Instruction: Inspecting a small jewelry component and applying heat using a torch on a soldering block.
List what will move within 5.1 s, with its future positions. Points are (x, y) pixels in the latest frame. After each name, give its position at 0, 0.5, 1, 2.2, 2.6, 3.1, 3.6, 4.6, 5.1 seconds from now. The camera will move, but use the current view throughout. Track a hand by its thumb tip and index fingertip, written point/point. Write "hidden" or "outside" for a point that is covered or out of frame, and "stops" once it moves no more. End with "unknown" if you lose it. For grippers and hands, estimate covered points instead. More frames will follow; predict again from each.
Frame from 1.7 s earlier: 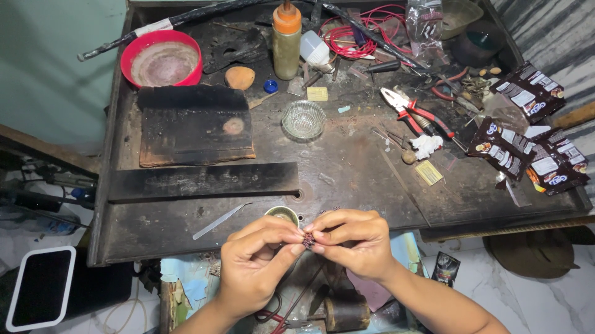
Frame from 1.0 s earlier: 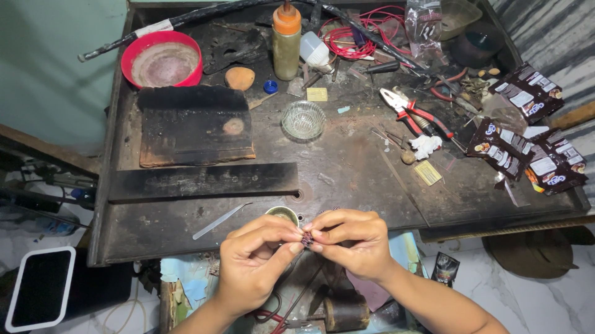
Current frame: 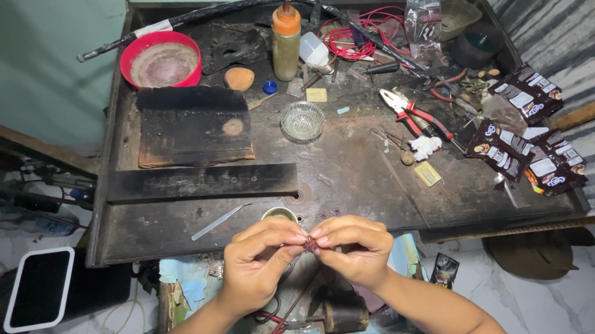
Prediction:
small dark red jewelry piece: (311, 244) (314, 245) (315, 247) (322, 233) (323, 234) (322, 238) (320, 239) (322, 235) (326, 236)
left hand: (299, 246)/(303, 243) (301, 250)/(302, 246) (304, 263)/(303, 251) (310, 253)/(311, 239) (309, 252)/(313, 241) (312, 252)/(312, 240) (309, 254)/(312, 243) (310, 249)/(314, 240) (309, 247)/(307, 239)
right hand: (313, 249)/(322, 244) (316, 248)/(322, 242) (318, 251)/(325, 245) (327, 239)/(333, 233) (325, 241)/(333, 236) (326, 246)/(332, 239) (326, 250)/(331, 239) (324, 241)/(332, 238) (331, 238)/(334, 233)

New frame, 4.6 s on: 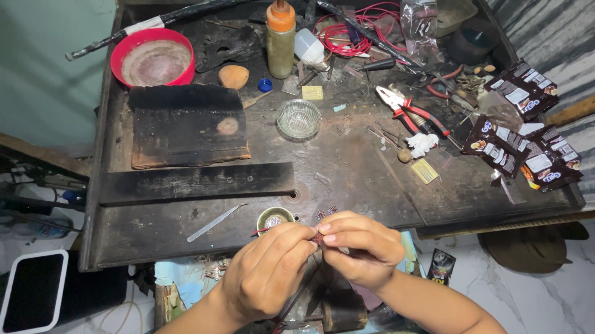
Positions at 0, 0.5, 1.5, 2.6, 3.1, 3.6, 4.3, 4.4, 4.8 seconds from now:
small dark red jewelry piece: (319, 238) (323, 239) (320, 246) (317, 244) (317, 240) (323, 228) (314, 223) (312, 222) (313, 218)
left hand: (306, 254)/(310, 244) (305, 251)/(304, 243) (307, 257)/(307, 245) (303, 251)/(303, 241) (289, 237)/(289, 229) (259, 238)/(250, 209) (254, 239)/(255, 240) (251, 238)/(253, 237) (250, 233)/(253, 236)
right hand: (321, 244)/(329, 240) (328, 241)/(331, 235) (317, 244)/(327, 240) (316, 246)/(325, 239) (322, 245)/(327, 237) (325, 231)/(340, 221) (314, 228)/(318, 217) (315, 228)/(318, 220) (313, 227)/(315, 214)

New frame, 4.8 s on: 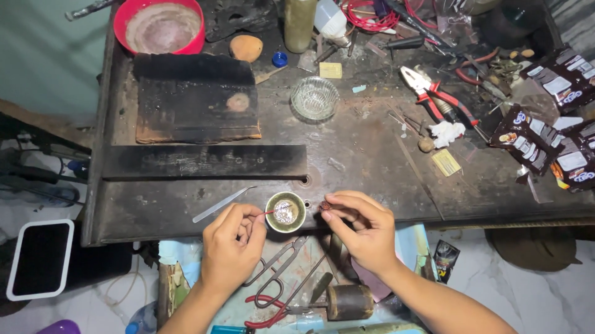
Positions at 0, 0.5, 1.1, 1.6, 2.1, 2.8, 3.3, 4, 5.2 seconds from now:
small dark red jewelry piece: (325, 206) (322, 207) (322, 206) (322, 208) (320, 217) (319, 234) (323, 239) stops
thin red-handled pick: (271, 212) (272, 215) (272, 217) (274, 219) (274, 232) (281, 245) (290, 251) stops
left hand: (259, 217)/(261, 220) (261, 220)/(263, 223) (261, 222)/(262, 225) (262, 225)/(265, 227) (266, 235)/(267, 237) (266, 249)/(268, 251) (273, 256)/(273, 258) (276, 256)/(276, 258) (278, 258)/(278, 259)
right hand: (326, 215)/(328, 201) (323, 216)/(325, 202) (324, 216)/(326, 203) (323, 216)/(325, 204) (322, 225)/(324, 211) (323, 240)/(321, 230) (318, 243)/(318, 232) stops

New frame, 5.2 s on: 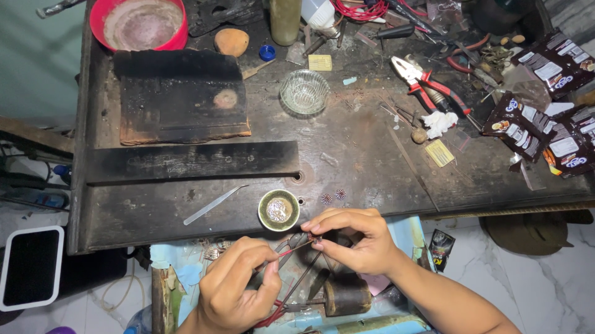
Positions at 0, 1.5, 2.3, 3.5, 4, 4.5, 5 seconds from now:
small dark red jewelry piece: (315, 238) (316, 225) (316, 220) (314, 230) stops
thin red-handled pick: (286, 252) (264, 223) (267, 217) (285, 243) stops
left hand: (272, 259)/(272, 260) (252, 228)/(254, 232) (257, 224)/(258, 226) (272, 248)/(272, 248) stops
right hand: (312, 244)/(314, 233) (314, 235)/(316, 221) (314, 230)/(317, 216) (312, 239)/(314, 225) stops

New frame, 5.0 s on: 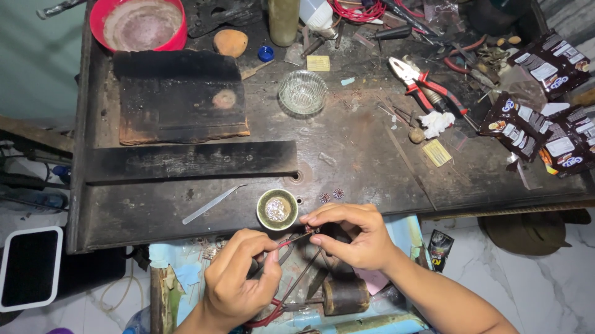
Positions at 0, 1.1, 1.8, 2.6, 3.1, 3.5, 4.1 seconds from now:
small dark red jewelry piece: (312, 229) (320, 205) (316, 203) (314, 208) (310, 219) (307, 225) (307, 229)
thin red-handled pick: (284, 243) (263, 211) (266, 216) (267, 218) (276, 239) (281, 242) (282, 242)
left hand: (272, 251)/(272, 249) (253, 218)/(254, 219) (255, 222)/(257, 224) (254, 225)/(257, 228) (263, 244)/(263, 246) (268, 247)/(267, 247) (268, 248)/(269, 248)
right hand: (310, 239)/(310, 226) (329, 205)/(323, 200) (324, 209)/(318, 196) (321, 211)/(317, 201) (317, 220)/(312, 213) (315, 226)/(308, 219) (314, 227)/(306, 223)

